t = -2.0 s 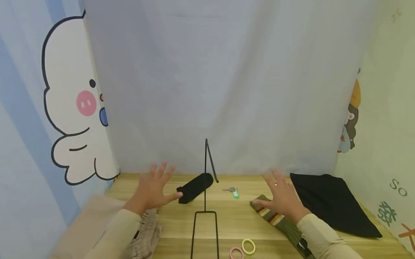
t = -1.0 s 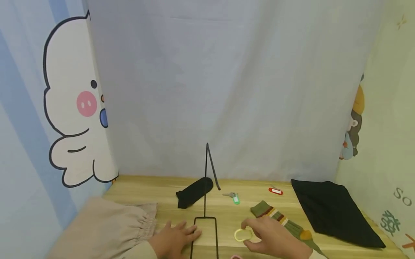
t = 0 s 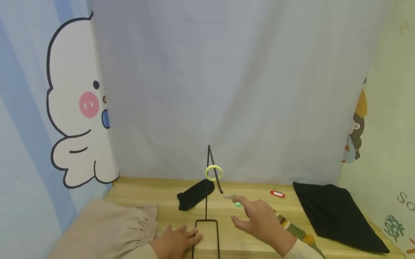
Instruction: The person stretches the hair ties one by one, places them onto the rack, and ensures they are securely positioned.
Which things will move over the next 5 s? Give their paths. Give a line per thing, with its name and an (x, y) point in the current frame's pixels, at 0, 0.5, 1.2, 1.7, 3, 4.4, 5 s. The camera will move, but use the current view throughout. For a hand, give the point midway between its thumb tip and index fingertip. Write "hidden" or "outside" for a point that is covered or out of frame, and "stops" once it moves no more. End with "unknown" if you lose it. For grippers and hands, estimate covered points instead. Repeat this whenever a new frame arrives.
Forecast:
yellow hair tie: hidden hidden hidden hidden (239, 251) (232, 241) (230, 236)
right hand: (228, 205) outside outside outside (233, 244) (229, 233) (227, 228)

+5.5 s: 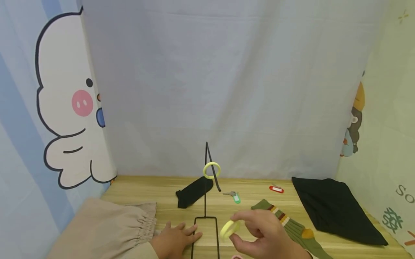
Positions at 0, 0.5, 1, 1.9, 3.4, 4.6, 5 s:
yellow hair tie: (229, 229) (225, 221) (218, 182) (212, 172) stops
pink hair tie: (237, 258) (237, 258) (237, 258) (237, 258) (233, 256) (226, 228) (227, 221)
right hand: (229, 220) (226, 213) (220, 180) (220, 206) (224, 247) (221, 223) (225, 215)

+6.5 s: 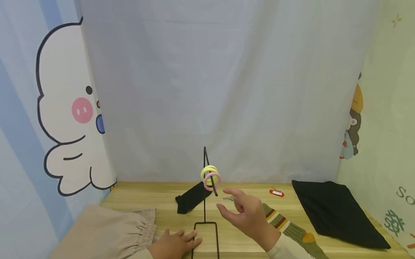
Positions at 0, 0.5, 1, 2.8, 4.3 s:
right hand: (219, 194) (221, 217) (227, 245) unknown

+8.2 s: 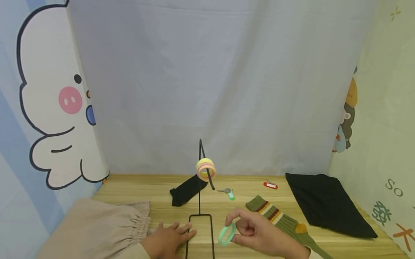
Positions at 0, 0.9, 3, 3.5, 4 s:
mint green hair tie: (227, 234) (207, 176) stops
right hand: (225, 225) (213, 178) unknown

